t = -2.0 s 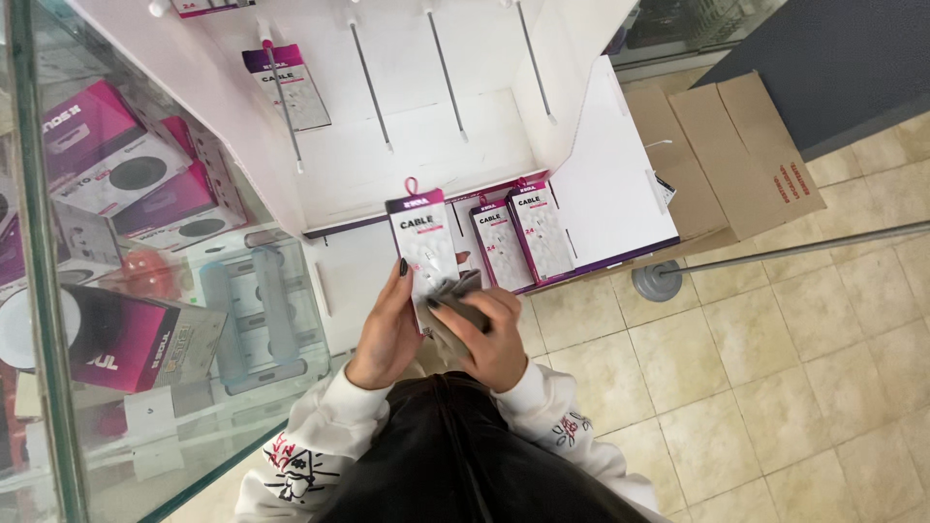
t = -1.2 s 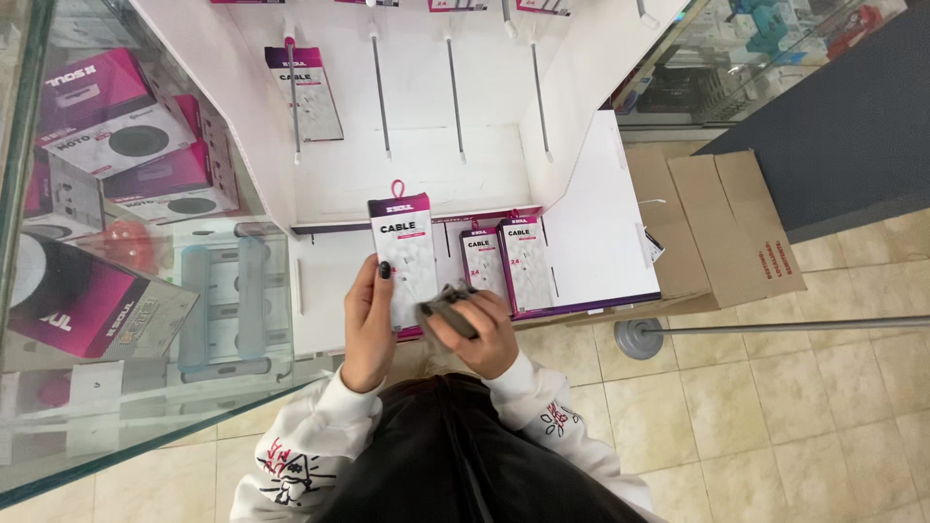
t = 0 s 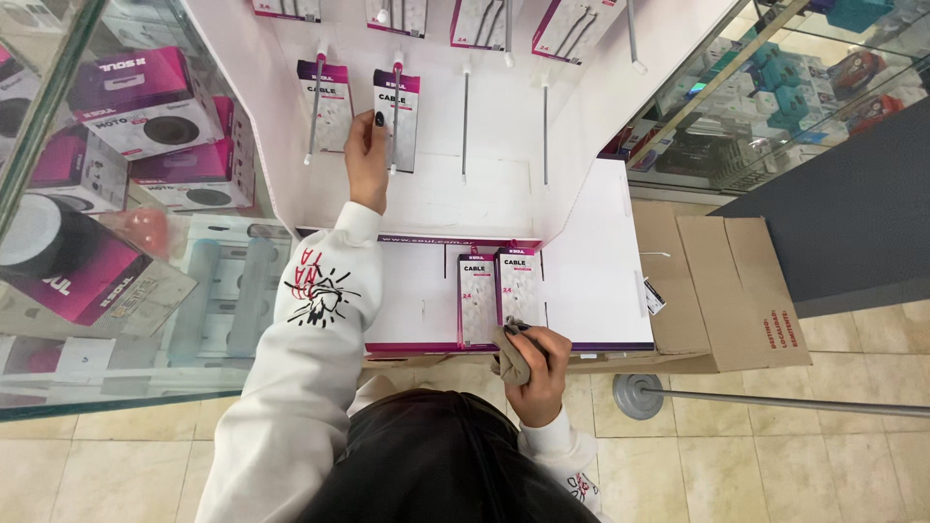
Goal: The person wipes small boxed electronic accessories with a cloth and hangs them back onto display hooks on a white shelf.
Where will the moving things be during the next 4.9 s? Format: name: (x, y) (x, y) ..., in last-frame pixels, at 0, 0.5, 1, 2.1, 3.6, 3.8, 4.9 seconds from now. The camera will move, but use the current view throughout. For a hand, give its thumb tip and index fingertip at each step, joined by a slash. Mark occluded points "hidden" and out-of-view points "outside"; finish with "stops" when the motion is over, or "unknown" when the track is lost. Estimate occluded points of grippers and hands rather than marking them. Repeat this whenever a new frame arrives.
grey-brown cloth: (511, 356) (575, 352) (560, 362) (522, 323) (481, 291) (450, 345) (522, 371)
white and magenta cable box: (477, 298) (477, 298) (476, 299) (467, 303) (462, 328) (440, 281) (459, 203)
left hand: (377, 120)/(384, 112) (442, 240)/(433, 241) (481, 300)/(448, 295) (445, 318)/(451, 298) (450, 311)/(449, 297) (417, 283)/(438, 265) (431, 203)/(438, 191)
right hand: (513, 349)/(509, 331) (562, 345)/(579, 334) (555, 356)/(570, 342) (514, 311)/(528, 285) (472, 287)/(478, 257) (437, 362)/(442, 331) (513, 367)/(525, 350)

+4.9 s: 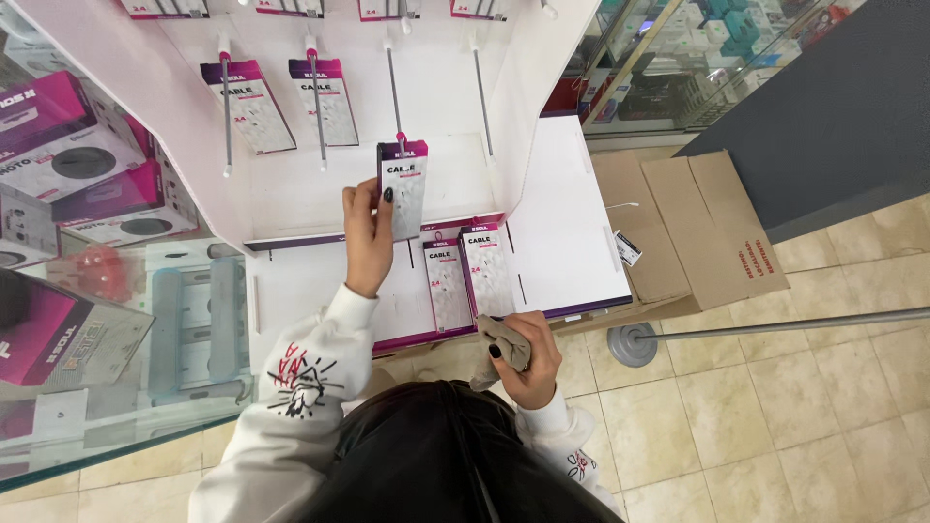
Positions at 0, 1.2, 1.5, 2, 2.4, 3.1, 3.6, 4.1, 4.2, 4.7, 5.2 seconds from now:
grey-brown cloth: (500, 347) (538, 336) (531, 335) (486, 285) (462, 310) (426, 340) (461, 323) (472, 312) (475, 326) (525, 341) (551, 347)
white and magenta cable box: (403, 189) (391, 100) stops
white and magenta cable box: (446, 285) (447, 280) (438, 273) (436, 301) (436, 302) (391, 279) (399, 278) (424, 272) (432, 251) (478, 214) (473, 102)
left hand: (381, 193)/(386, 179) (453, 307)/(422, 241) (449, 303)/(414, 235) (436, 308)/(426, 280) (425, 299)/(430, 282) (370, 259)/(378, 242) (378, 268)/(393, 255) (411, 258)/(421, 236) (414, 240)/(421, 220) (465, 206)/(466, 193) (457, 100)/(457, 94)
right hand: (491, 345)/(500, 326) (539, 332)/(546, 319) (526, 333)/(536, 317) (480, 284)/(479, 254) (462, 303)/(454, 279) (405, 357)/(391, 347) (460, 319)/(451, 297) (460, 302)/(463, 279) (471, 316)/(472, 302) (531, 329)/(525, 317) (556, 336)/(554, 324)

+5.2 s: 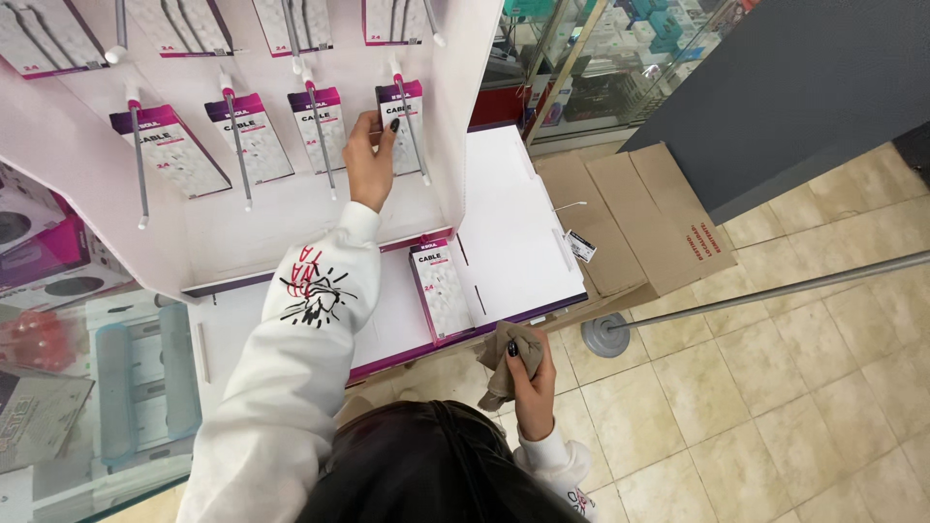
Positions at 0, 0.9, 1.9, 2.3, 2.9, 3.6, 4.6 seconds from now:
grey-brown cloth: (509, 359) (536, 340) (472, 344) (441, 328) (407, 368) (453, 320) (450, 375)
white and magenta cable box: (403, 126) (381, 118) stops
white and magenta cable box: (440, 289) (433, 287) (372, 311) (389, 324) (355, 296) (399, 306) (408, 160)
left hand: (390, 124)/(389, 118) (439, 296)/(418, 308) (368, 321)/(361, 305) (397, 332)/(391, 319) (349, 305)/(364, 296) (402, 327)/(408, 306) (394, 180)/(394, 169)
right hand: (512, 348)/(509, 336) (573, 331)/(565, 311) (463, 333)/(470, 309) (435, 330)/(431, 311) (404, 376)/(383, 372) (440, 310)/(452, 286) (446, 365)/(447, 339)

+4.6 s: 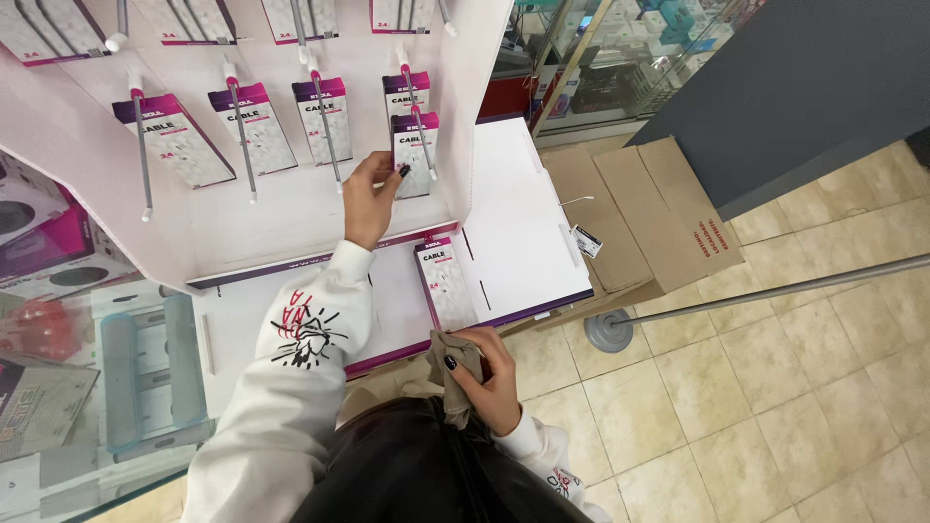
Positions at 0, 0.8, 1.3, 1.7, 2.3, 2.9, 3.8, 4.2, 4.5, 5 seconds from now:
grey-brown cloth: (455, 372) (485, 359) (526, 357) (501, 339) (475, 303) (472, 323) (442, 279) (407, 335) (428, 338) (430, 316)
white and magenta cable box: (414, 154) (408, 134) stops
white and magenta cable box: (446, 285) (446, 285) (443, 284) (415, 291) (408, 314) (413, 308) (401, 313) (387, 283) (376, 294) (377, 293)
left hand: (399, 174)/(399, 162) (398, 184)/(376, 161) (445, 293)/(417, 296) (419, 299)/(409, 306) (399, 324)/(397, 308) (392, 308)/(393, 304) (399, 312)/(394, 292) (374, 301)/(387, 286) (371, 308)/(383, 296) (391, 323)/(393, 301)
right hand: (450, 361)/(452, 335) (488, 350)/(490, 327) (533, 346)/(537, 332) (507, 321)/(507, 304) (468, 301)/(460, 282) (461, 310)/(461, 289) (453, 292)/(448, 265) (381, 357)/(369, 349) (421, 347)/(419, 335) (422, 316)/(425, 284)

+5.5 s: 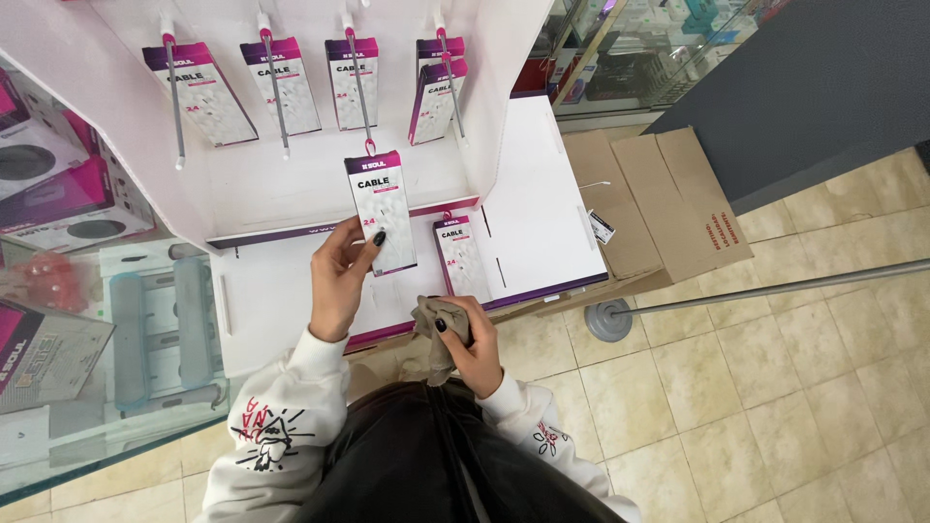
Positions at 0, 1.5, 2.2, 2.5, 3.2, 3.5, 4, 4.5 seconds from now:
grey-brown cloth: (439, 330) (481, 336) (537, 328) (518, 316) (488, 268) (455, 276) (402, 305) (431, 299)
white and magenta cable box: (381, 212) (362, 111) stops
white and magenta cable box: (462, 259) (462, 259) (476, 252) (457, 255) (399, 270) (416, 283) (376, 257) (377, 274)
left hand: (380, 237)/(375, 214) (350, 142)/(332, 117) (463, 262)/(433, 273) (447, 263)/(432, 272) (390, 276)/(386, 263) (404, 281)/(399, 266) (360, 251)/(351, 244) (356, 270)/(367, 250)
right hand: (440, 320)/(437, 298) (488, 323)/(486, 304) (551, 318)/(555, 298) (530, 305)/(530, 283) (476, 266)/(474, 238) (451, 274)/(443, 252) (403, 336)/(368, 321) (420, 293)/(420, 261)

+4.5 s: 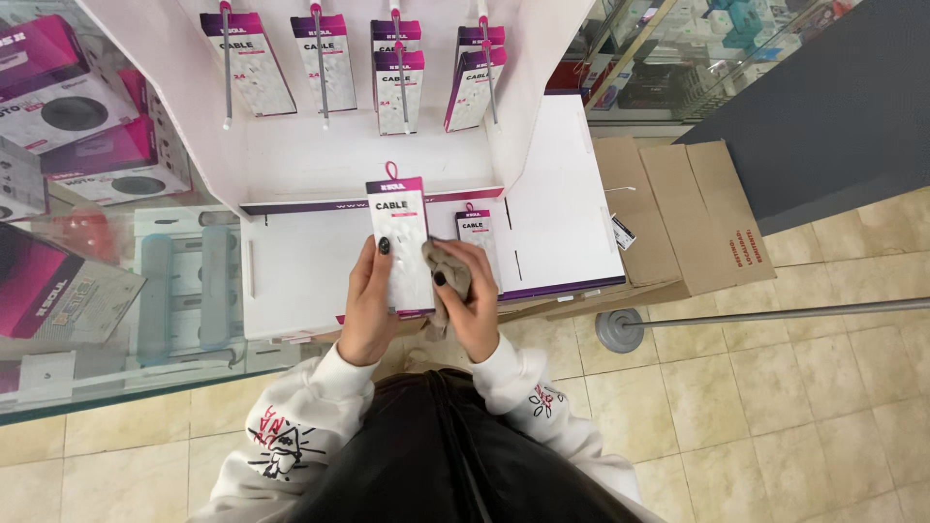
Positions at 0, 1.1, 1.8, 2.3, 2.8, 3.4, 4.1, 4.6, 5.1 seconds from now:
grey-brown cloth: (448, 279) (416, 317) (437, 311) (514, 284) (516, 278) (522, 270) (448, 255) (429, 267) (447, 259)
white and magenta cable box: (401, 244) (330, 122) (328, 90) stops
white and magenta cable box: (478, 238) (478, 238) (478, 238) (480, 240) (492, 230) (472, 235) (468, 219) (397, 193) (394, 215)
left hand: (378, 244)/(390, 228) (315, 133)/(316, 125) (322, 122)/(305, 95) (471, 273)/(451, 246) (450, 267)/(443, 221) (428, 268)/(439, 245) (420, 263)/(411, 243) (387, 241)/(382, 217) (391, 252)/(386, 228)
right hand: (438, 272)/(441, 241) (419, 300)/(413, 282) (441, 294)/(436, 276) (524, 270)/(524, 258) (527, 268)/(526, 247) (519, 261)/(524, 238) (452, 269)/(432, 252) (422, 291)/(405, 276) (433, 260)/(438, 226)

